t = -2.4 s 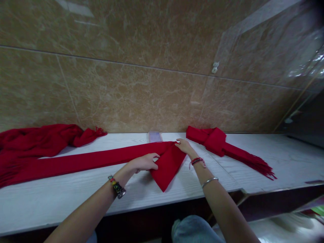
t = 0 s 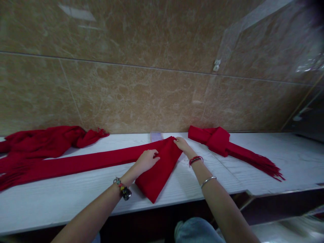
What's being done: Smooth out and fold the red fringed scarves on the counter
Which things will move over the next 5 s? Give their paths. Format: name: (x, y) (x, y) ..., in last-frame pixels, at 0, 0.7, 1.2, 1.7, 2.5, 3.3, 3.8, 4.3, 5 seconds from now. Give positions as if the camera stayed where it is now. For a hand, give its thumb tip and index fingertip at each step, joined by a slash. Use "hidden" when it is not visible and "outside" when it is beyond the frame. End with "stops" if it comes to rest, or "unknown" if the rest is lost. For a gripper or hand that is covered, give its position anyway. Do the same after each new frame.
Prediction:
red fringed scarf: (99, 160) (103, 160) (103, 160) (97, 161) (101, 160) (116, 158) (107, 159) (101, 160) (114, 158)
left hand: (158, 159)/(159, 157) (162, 160)/(163, 151) (158, 160)/(158, 153) (155, 164)/(157, 156) (161, 160)/(159, 151) (158, 163)/(155, 155) (166, 175)/(170, 166) (158, 163)/(156, 158) (160, 145)/(162, 148)
right hand: (174, 141)/(172, 142) (175, 138)/(176, 135) (172, 141)/(172, 135) (169, 144)/(169, 140) (172, 143)/(168, 144) (175, 143)/(173, 144) (174, 156)/(170, 148) (177, 165)/(172, 151) (201, 133)/(202, 132)

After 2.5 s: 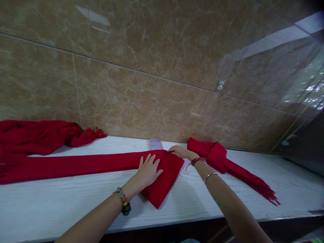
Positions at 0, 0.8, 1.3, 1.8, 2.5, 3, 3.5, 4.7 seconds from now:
red fringed scarf: (96, 163) (112, 162) (103, 163) (97, 163) (112, 163) (126, 160) (132, 159) (118, 161)
left hand: (162, 170)/(159, 160) (157, 173)/(154, 164) (165, 188)/(169, 178) (158, 174)/(155, 168) (162, 154)/(163, 158) (181, 158)/(182, 157) (179, 161)/(181, 160) (165, 165)/(162, 170)
right hand: (172, 153)/(168, 153) (175, 154)/(173, 154) (173, 168)/(170, 158) (177, 178)/(173, 162) (204, 147)/(204, 146) (213, 141)/(213, 141) (209, 141)/(207, 135) (181, 189)/(174, 171)

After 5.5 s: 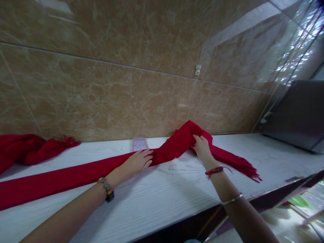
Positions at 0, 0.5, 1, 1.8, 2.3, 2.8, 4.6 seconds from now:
red fringed scarf: (94, 171) (109, 168) (103, 169) (117, 166) (123, 163) (110, 169) (129, 167)
left hand: (151, 162)/(153, 160) (161, 161)/(160, 155) (162, 162)/(160, 155) (160, 163)/(156, 154) (159, 163)/(156, 154) (161, 164)/(162, 156) (171, 168)/(172, 169)

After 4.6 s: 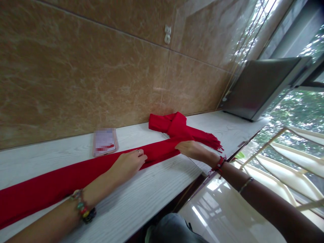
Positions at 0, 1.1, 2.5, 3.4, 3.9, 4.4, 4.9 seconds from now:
red fringed scarf: (84, 174) (33, 199) outside outside (2, 212) outside (29, 204)
left hand: (143, 161)/(145, 162) (123, 182)/(129, 166) (84, 192)/(98, 175) (67, 187)/(79, 171) outside/(7, 197) unknown

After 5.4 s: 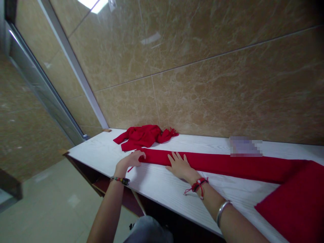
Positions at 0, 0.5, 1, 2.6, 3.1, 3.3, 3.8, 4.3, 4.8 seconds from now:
red fringed scarf: (200, 162) (202, 162) (203, 162) (203, 162) (206, 162) (214, 163) (227, 167) (257, 178) (256, 176)
left hand: (137, 160)/(143, 157) (135, 151)/(136, 145) (131, 154)/(132, 147) (135, 153)/(142, 146) (149, 154)/(151, 150) (150, 150)/(152, 147) (211, 137)/(207, 137) (255, 145)/(259, 153) (249, 162)/(243, 165)

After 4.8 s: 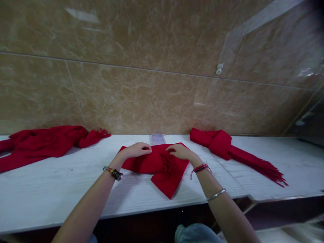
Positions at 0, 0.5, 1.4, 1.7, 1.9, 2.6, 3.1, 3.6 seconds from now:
red fringed scarf: (157, 161) (156, 159) (158, 161) (158, 165) (158, 163) (159, 161) (159, 159) (167, 167)
left hand: (152, 152)/(150, 155) (141, 154)/(141, 153) (163, 152)/(165, 154) (162, 159)/(167, 160) (163, 155)/(165, 153) (160, 156)/(162, 153) (160, 153)/(161, 150) (168, 163)/(168, 153)
right hand: (170, 153)/(164, 153) (174, 163)/(169, 162) (177, 151)/(173, 152) (173, 149)/(171, 150) (170, 148)/(167, 148) (177, 161)/(175, 157) (176, 160)/(173, 159) (189, 162)/(190, 163)

